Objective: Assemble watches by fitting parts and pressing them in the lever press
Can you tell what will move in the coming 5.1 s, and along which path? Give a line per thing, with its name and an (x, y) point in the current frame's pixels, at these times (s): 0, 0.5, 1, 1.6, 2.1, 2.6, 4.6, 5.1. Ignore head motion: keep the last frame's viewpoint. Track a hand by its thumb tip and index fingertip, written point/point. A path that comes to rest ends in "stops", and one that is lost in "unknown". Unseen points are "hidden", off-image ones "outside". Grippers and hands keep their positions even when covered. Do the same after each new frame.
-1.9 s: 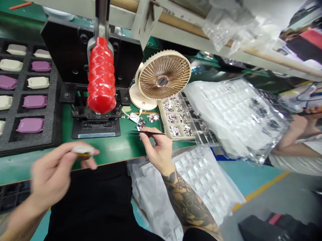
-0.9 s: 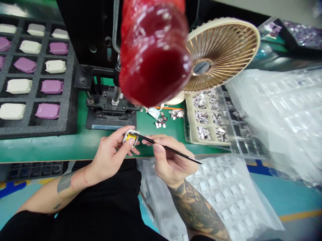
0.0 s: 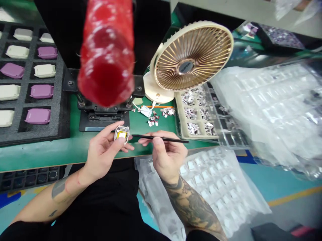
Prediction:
black tweezers: (160, 139) outside (166, 130) stops
cream watch case with yellow battery: (122, 135) (124, 141) (124, 147) (124, 146) (123, 145) (129, 147) hidden hidden
cream watch back cover: hidden hidden hidden hidden hidden hidden (231, 170) (236, 181)
left hand: (123, 135)/(123, 122) (127, 142)/(122, 125) (124, 152)/(126, 143) (123, 151)/(126, 143) (127, 148)/(125, 141) (133, 151)/(135, 144) unknown
right hand: (152, 139)/(151, 135) outside/(307, 96) (179, 125)/(170, 119) (190, 98)/(184, 101) (209, 106)/(203, 110) (132, 150)/(135, 144) (221, 166)/(229, 166) (242, 181)/(234, 170)

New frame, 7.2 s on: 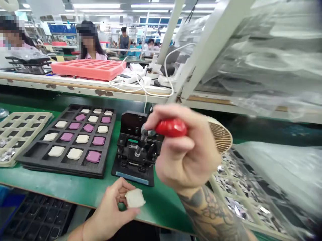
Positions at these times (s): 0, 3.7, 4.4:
press lever with red handle: (171, 128) (157, 116) (157, 116)
left hand: (142, 209)/(135, 192) (136, 164)/(137, 162) unknown
right hand: (166, 132)/(149, 99) (147, 173)/(147, 159) (134, 195)/(130, 189)

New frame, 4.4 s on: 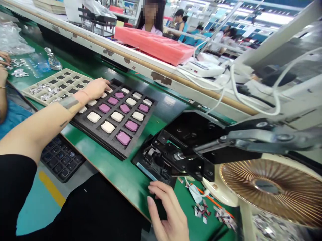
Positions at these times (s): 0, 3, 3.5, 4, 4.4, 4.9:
black tweezers: hidden (208, 237) (208, 237) (208, 237) outside outside
cream watch case with yellow battery: hidden (118, 148) (115, 141) (131, 163) (147, 186) (151, 187)
black foam tray of cream and purple watches: (113, 114) hidden (206, 111) (206, 111) (206, 111) hidden
right hand: (151, 196)/(149, 188) (127, 197)/(124, 189) (199, 221)/(205, 210) outside/(218, 230) (201, 235)/(202, 225) (187, 222)/(192, 216)

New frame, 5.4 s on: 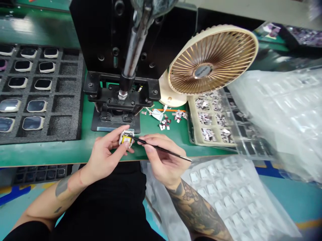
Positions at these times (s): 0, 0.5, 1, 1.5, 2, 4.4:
black tweezers: (161, 149) (161, 154) (169, 156) (159, 151) (166, 145) (175, 139)
cream watch case with yellow battery: (127, 139) (127, 137) (127, 140) (129, 138) (125, 136) (134, 144)
left hand: (131, 142)/(130, 125) (130, 144)/(131, 125) (131, 143)/(131, 127) (129, 144)/(131, 126) (128, 140)/(127, 123) (153, 154)/(145, 144)
right hand: (145, 145)/(144, 141) (146, 150)/(145, 146) (148, 151)/(150, 144) (143, 145)/(142, 140) (157, 146)/(157, 140) (230, 107)/(219, 103)

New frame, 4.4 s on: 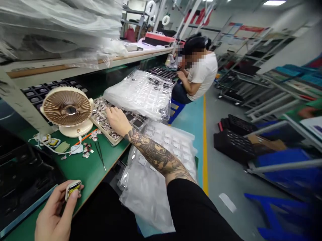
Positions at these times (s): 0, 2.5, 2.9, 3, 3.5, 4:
cream watch case with yellow battery: (73, 190) hidden (64, 195) (66, 193) (59, 184) (61, 182)
cream watch back cover: hidden hidden (142, 160) (141, 158) (103, 160) (69, 173)
right hand: (109, 114)/(106, 114) (134, 159)/(130, 155) (144, 162)/(143, 158) (144, 162)/(143, 160) (105, 161)/(104, 157) (77, 176)/(64, 172)

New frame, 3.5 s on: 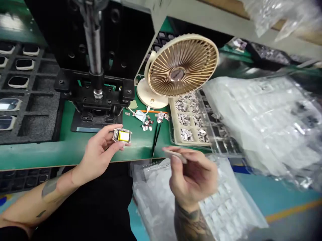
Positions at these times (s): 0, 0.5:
cream watch back cover: (175, 155) (135, 136)
right hand: (171, 157)/(183, 156) (137, 143)/(136, 132)

